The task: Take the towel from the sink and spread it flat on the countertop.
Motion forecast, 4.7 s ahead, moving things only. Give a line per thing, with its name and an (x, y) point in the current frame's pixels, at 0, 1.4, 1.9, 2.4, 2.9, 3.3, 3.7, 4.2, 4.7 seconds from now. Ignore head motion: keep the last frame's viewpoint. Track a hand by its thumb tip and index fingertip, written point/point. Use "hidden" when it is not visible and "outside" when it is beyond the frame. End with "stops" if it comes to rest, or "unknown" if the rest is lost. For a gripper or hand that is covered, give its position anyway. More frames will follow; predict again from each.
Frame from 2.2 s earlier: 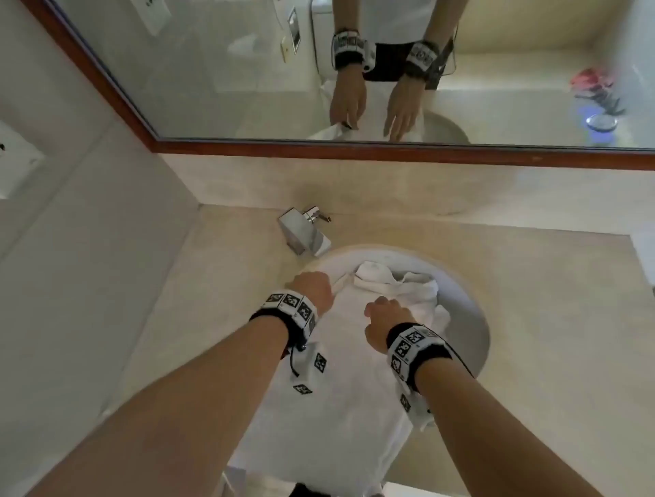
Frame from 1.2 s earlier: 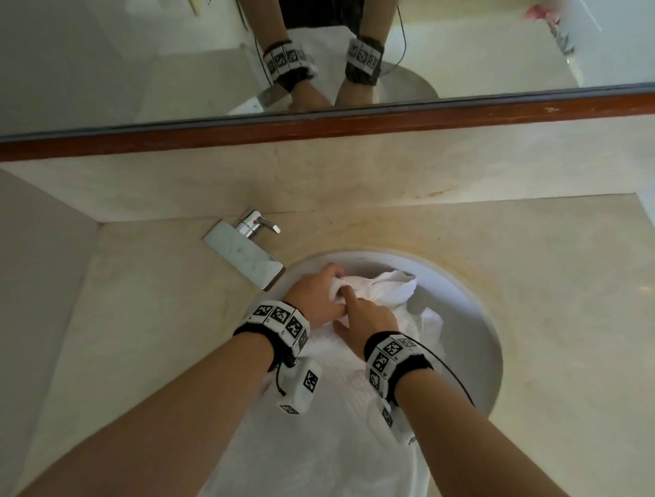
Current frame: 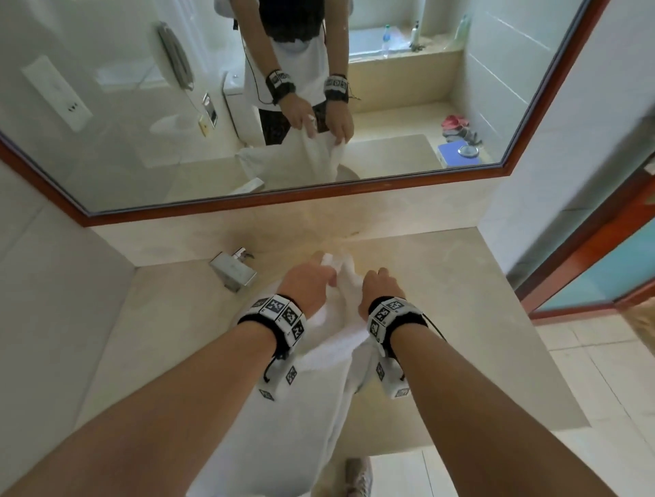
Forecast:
white textured towel: (312, 374) (424, 300) (436, 323) (437, 345) (450, 351) (450, 352) (449, 358) (465, 373) (456, 365)
left hand: (319, 282)/(336, 283) (356, 260)/(359, 231) (419, 306)/(417, 284) (418, 387)/(415, 350) (444, 424)/(439, 376) (439, 423)/(426, 369) (436, 425)/(418, 372) (442, 429)/(418, 375) (444, 419)/(424, 387)
right hand: (366, 302)/(372, 282) (466, 229)/(463, 229) (482, 273)/(473, 262) (512, 380)/(517, 358) (572, 363)/(564, 348) (557, 392)/(566, 364) (536, 442)/(543, 429) (619, 438)/(624, 441) (549, 433)/(537, 393)

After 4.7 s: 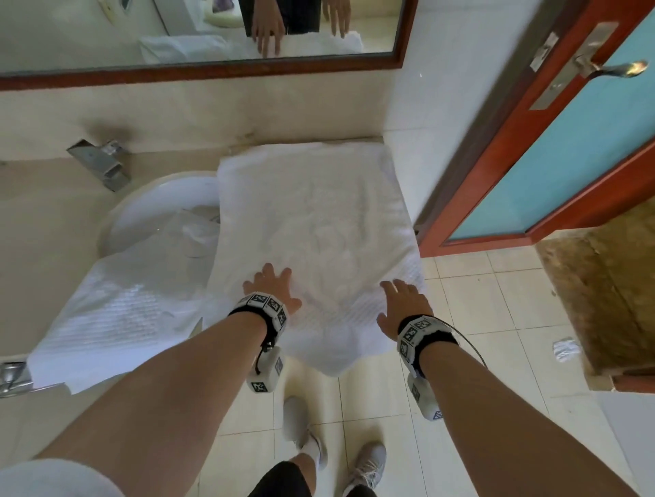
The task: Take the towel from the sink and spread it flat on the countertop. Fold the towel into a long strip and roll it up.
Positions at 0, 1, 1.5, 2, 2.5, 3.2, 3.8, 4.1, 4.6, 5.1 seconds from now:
white textured towel: (315, 256) (316, 242) (313, 234) (323, 213) (355, 220) (347, 213) (346, 217) (343, 224) (337, 237) (349, 242)
left hand: (296, 302)/(287, 278) (250, 225)/(237, 209) (250, 199)/(251, 191) (290, 125)/(300, 103) (351, 160)/(359, 150) (311, 158)/(296, 149) (300, 155)/(293, 147) (310, 170)/(297, 157) (309, 210)/(319, 193) (313, 205)/(315, 194)
right hand: (383, 312)/(384, 281) (345, 215)/(361, 184) (336, 211)/(352, 169) (361, 184)/(366, 166) (366, 164)/(374, 164) (378, 145)/(381, 145) (376, 148)/(379, 156) (362, 156)/(384, 153) (333, 221)/(342, 227) (388, 230)/(394, 234)

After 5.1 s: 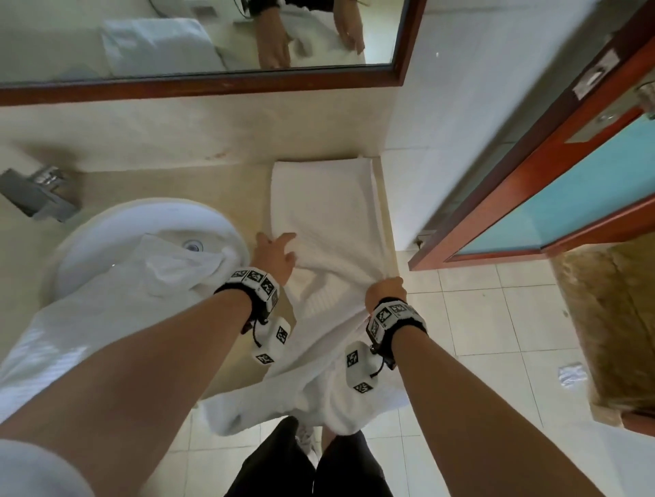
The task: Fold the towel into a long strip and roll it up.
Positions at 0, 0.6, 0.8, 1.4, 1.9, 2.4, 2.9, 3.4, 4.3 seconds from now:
white textured towel: (330, 297) (327, 296) (324, 295) (329, 312) (327, 314) (323, 321) (319, 325) (321, 320) (325, 291)
left hand: (289, 250)/(293, 234) (278, 227)/(288, 203) (292, 254)/(269, 222) (282, 336)/(278, 351) (279, 337)/(274, 342) (269, 351)/(258, 331) (271, 356)/(280, 336) (295, 363)/(294, 319) (321, 318)/(312, 261)
right hand: (376, 286)/(384, 286) (383, 275)/(381, 276) (381, 275)/(379, 282) (318, 371)/(338, 383) (373, 370)/(380, 359) (381, 385)/(387, 396) (372, 372)/(387, 370) (382, 335)/(388, 332) (336, 289)/(358, 255)

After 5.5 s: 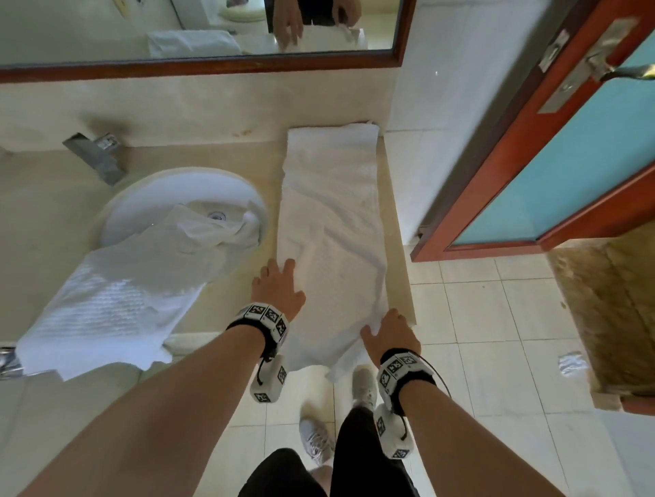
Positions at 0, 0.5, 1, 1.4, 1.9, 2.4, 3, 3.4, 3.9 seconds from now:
white textured towel: (332, 249) (332, 253) (330, 267) (331, 283) (335, 293) (337, 303) (338, 295) (339, 281) (336, 275)
left hand: (300, 291)/(291, 264) (294, 319)/(293, 309) (298, 356)/(298, 324) (286, 357)/(301, 341) (273, 367)/(291, 351) (288, 407)/(303, 395) (296, 415)/(309, 388) (292, 380)/(304, 359) (318, 388)/(316, 366)
right hand: (365, 324)/(387, 319) (378, 343)/(382, 345) (367, 355)/(377, 344) (370, 372)/(372, 353) (395, 390)/(387, 379) (393, 388)/(381, 384) (383, 413)/(372, 390) (384, 387)/(365, 359) (353, 389)/(356, 365)

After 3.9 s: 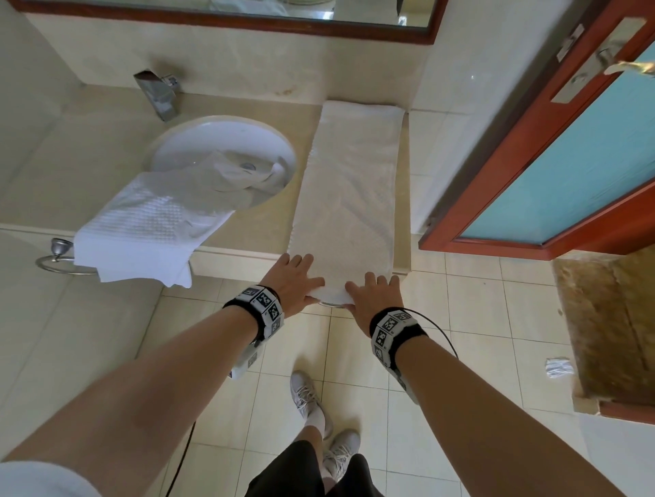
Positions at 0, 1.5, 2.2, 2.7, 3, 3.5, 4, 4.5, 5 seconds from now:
white textured towel: (348, 207) (341, 190) (344, 188) (347, 186) (349, 184) (350, 184) stops
left hand: (318, 298)/(319, 283) (304, 272)/(312, 260) (309, 266)/(324, 251) (315, 261)/(323, 243) (306, 254)/(321, 238) (308, 255)/(323, 235) (311, 251)/(325, 231) (312, 257)/(324, 233) (319, 248)/(327, 225)
right hand: (348, 303)/(353, 287) (325, 281)/(334, 257) (348, 274)/(345, 254) (347, 276)/(348, 248) (348, 270)/(352, 248) (348, 262)/(358, 239) (350, 257)/(356, 235) (350, 256)/(357, 234) (357, 249)/(360, 235)

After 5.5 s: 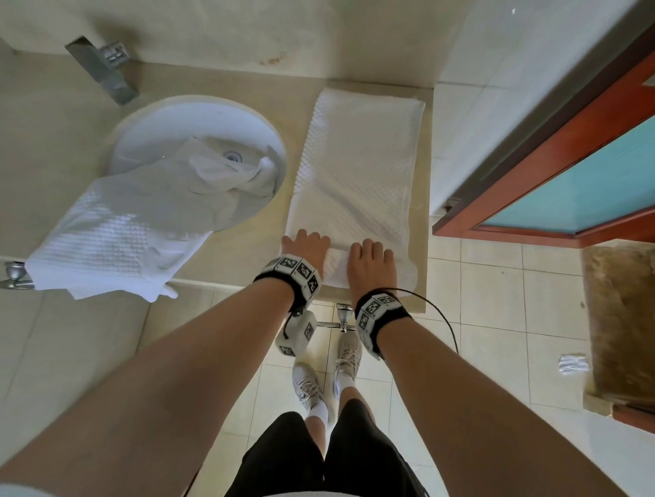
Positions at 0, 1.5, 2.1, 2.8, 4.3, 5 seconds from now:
white textured towel: (358, 200) (349, 184) (350, 181) (352, 194) (350, 183) (352, 170)
left hand: (316, 274)/(324, 246) (316, 249)/(322, 220) (316, 240)/(323, 213) (314, 247)/(319, 218) (319, 231)/(327, 196) (321, 206)/(330, 168)
right hand: (361, 271)/(361, 253) (360, 233)/(362, 211) (357, 236)/(355, 218) (361, 241)/(360, 217) (359, 226)/(354, 193) (361, 206)/(355, 177)

